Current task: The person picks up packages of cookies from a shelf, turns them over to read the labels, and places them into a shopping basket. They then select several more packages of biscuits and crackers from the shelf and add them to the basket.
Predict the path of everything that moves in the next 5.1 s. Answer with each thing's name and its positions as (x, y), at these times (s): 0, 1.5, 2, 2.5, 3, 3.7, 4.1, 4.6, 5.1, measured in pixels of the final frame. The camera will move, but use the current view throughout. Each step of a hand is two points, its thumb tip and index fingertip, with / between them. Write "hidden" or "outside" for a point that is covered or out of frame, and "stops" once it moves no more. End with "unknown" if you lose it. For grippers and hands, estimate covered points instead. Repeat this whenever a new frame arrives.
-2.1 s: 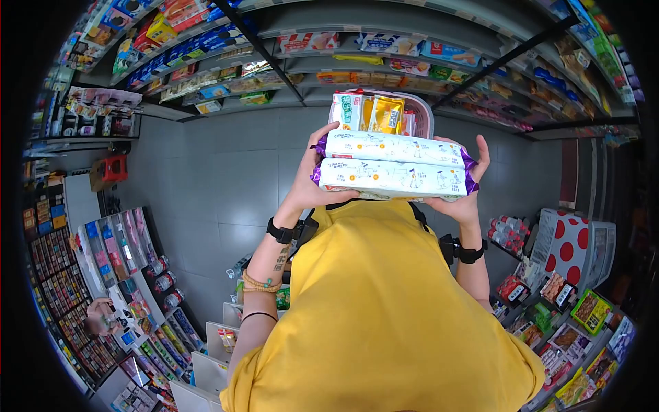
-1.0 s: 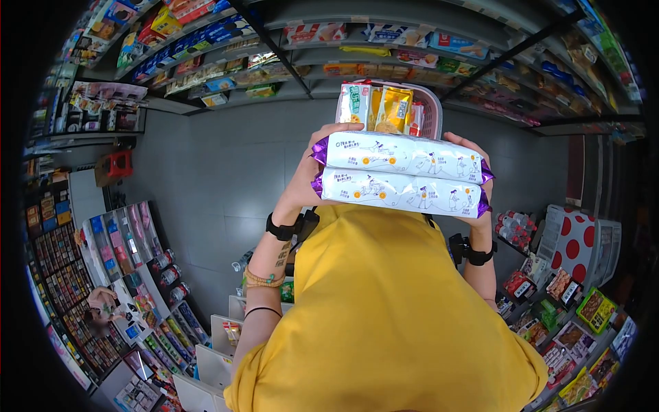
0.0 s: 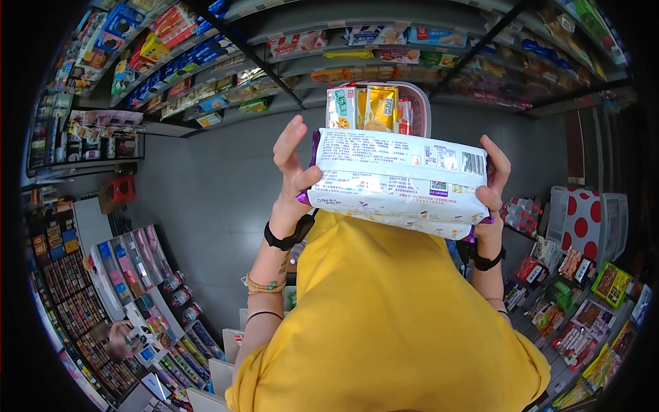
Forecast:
pair of white and purple blueberry cookie packs: (398, 181) (378, 184) (370, 180) (373, 181) (374, 178) (377, 179) (378, 181) (377, 186) (377, 188)
left hand: (349, 172)/(321, 167) (285, 178)/(277, 136) (280, 181)/(274, 137) (286, 175)/(275, 136) (290, 171)/(291, 134) (304, 167)/(290, 158) (302, 172)/(297, 143) (295, 181)/(286, 146) (294, 182)/(280, 149)
right hand: (451, 205)/(477, 188) (449, 208)/(476, 150) (446, 205)/(470, 145) unknown

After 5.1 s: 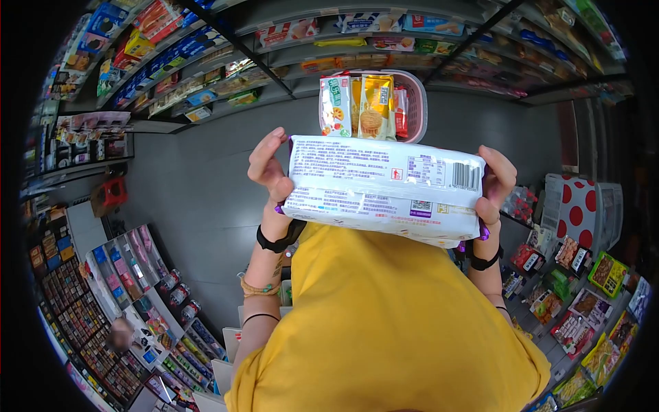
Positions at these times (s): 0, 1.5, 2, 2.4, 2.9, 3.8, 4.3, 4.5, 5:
pair of white and purple blueberry cookie packs: (384, 188) (358, 166) (335, 142) (337, 108) (367, 82) (407, 136) (385, 155) stops
left hand: (293, 184)/(276, 148) (303, 167)/(267, 184) (281, 146)/(248, 167) (280, 120)/(246, 119) (314, 88)/(288, 71) (345, 129)/(335, 131) (334, 156)/(320, 112) (340, 176)/(324, 113) (325, 142)/(330, 136)
right hand: (463, 203)/(483, 155) (458, 171)/(475, 122) (438, 143)/(452, 93) (438, 115)/(449, 70) (454, 89)/(466, 60) (474, 138)/(494, 116) (468, 161)/(457, 121) (426, 177)/(438, 120) (456, 146)/(441, 121)

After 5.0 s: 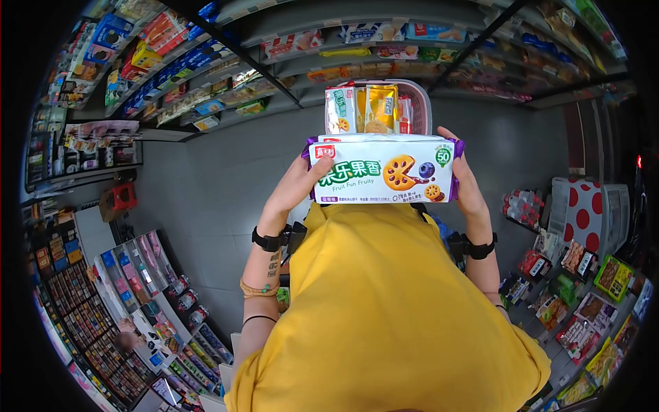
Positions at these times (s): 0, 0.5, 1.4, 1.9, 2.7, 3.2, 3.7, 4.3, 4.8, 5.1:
pair of white and purple blueberry cookie packs: (383, 169) (389, 165) (374, 148) (402, 141) (395, 142) (388, 155) (388, 148) stops
left hand: (329, 158)/(334, 151) (333, 175)/(338, 148) (290, 133)/(317, 129) (338, 118)/(342, 125) (338, 152)/(334, 112) (326, 199)/(323, 116) (316, 135)/(328, 113) (312, 120)/(323, 107) (310, 121)/(327, 113) (312, 126)/(328, 116)
right hand: (455, 159)/(441, 134) (466, 145)/(442, 130) (443, 141)/(442, 119) (466, 129)/(439, 116) (462, 158)/(447, 105) (446, 206)/(450, 115) (469, 136)/(443, 107) (459, 124)/(439, 115) (457, 128)/(435, 122) (456, 130)/(435, 124)

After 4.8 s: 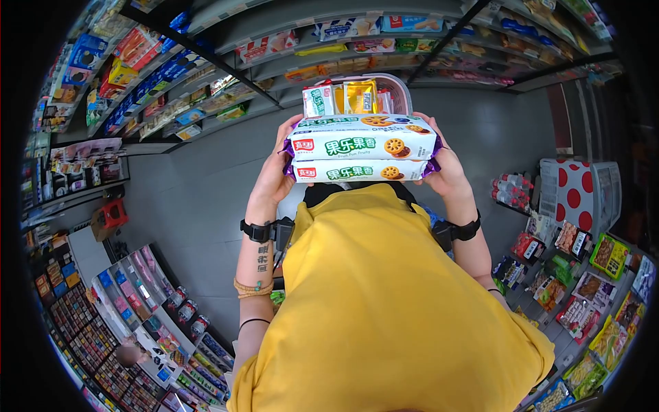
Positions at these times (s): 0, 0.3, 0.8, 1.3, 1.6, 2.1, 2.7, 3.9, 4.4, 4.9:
pair of white and purple blueberry cookie packs: (360, 148) (361, 150) (360, 151) (360, 150) (364, 154) (376, 161) (426, 151) (508, 145) (499, 160) (501, 149)
left hand: (285, 128)/(302, 117) (287, 132)/(303, 120) (286, 132)/(303, 120) (282, 129)/(300, 117) (284, 153)/(298, 119) (326, 179)/(309, 120) (392, 146)/(377, 127) (511, 146)/(482, 130) (492, 160)/(474, 149) (491, 151)/(474, 141)
right hand: (436, 121)/(413, 116) (435, 124)/(413, 118) (434, 125)/(412, 120) (433, 126)/(413, 118) (441, 142)/(424, 118) (432, 172)/(435, 116) (463, 167)/(475, 126) (524, 143)/(511, 136) (523, 156)/(510, 149) (527, 143)/(514, 134)

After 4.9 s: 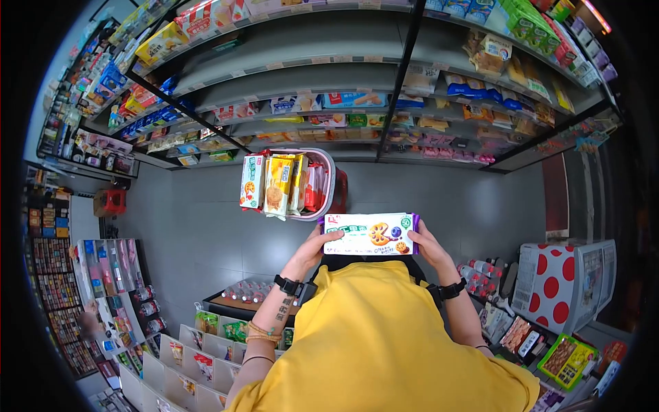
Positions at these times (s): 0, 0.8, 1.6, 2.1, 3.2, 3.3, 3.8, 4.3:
pair of white and purple blueberry cookie packs: (370, 234) (416, 217) (417, 218) (414, 219) (366, 162) (360, 139) (343, 79) (352, 70)
left hand: (342, 234)/(340, 222) (397, 223)/(390, 217) (400, 217)/(389, 217) (399, 220)/(386, 216) (346, 176)/(336, 170) (338, 154)/(330, 149) (324, 90)/(325, 92) (329, 67)/(331, 70)
right hand: (409, 230)/(407, 218) (447, 209)/(439, 197) (442, 205)/(442, 201) (439, 205)/(438, 200) (441, 171)/(435, 170) (448, 172)/(442, 172) (466, 178)/(461, 180) (468, 175)/(463, 176)

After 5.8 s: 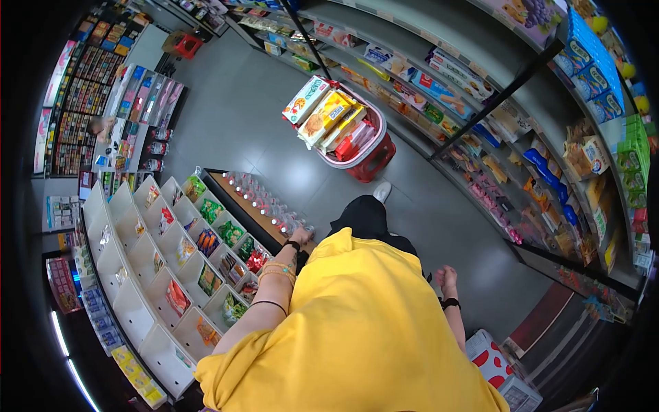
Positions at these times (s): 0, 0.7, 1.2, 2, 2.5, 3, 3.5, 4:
left hand: (313, 233)/(310, 240) (292, 176)/(290, 175) (280, 98)/(280, 100) (307, 97)/(306, 97) (307, 100)/(309, 98) (308, 100)/(307, 97) (309, 101)/(305, 94) (303, 100)/(304, 99)
right hand: (445, 265)/(445, 266) (415, 245)/(416, 244) (367, 216)/(371, 214) (360, 230)/(363, 229) (72, 159)/(90, 122) (64, 175)/(61, 169) (240, 125)/(279, 100) (332, 186)/(345, 177)

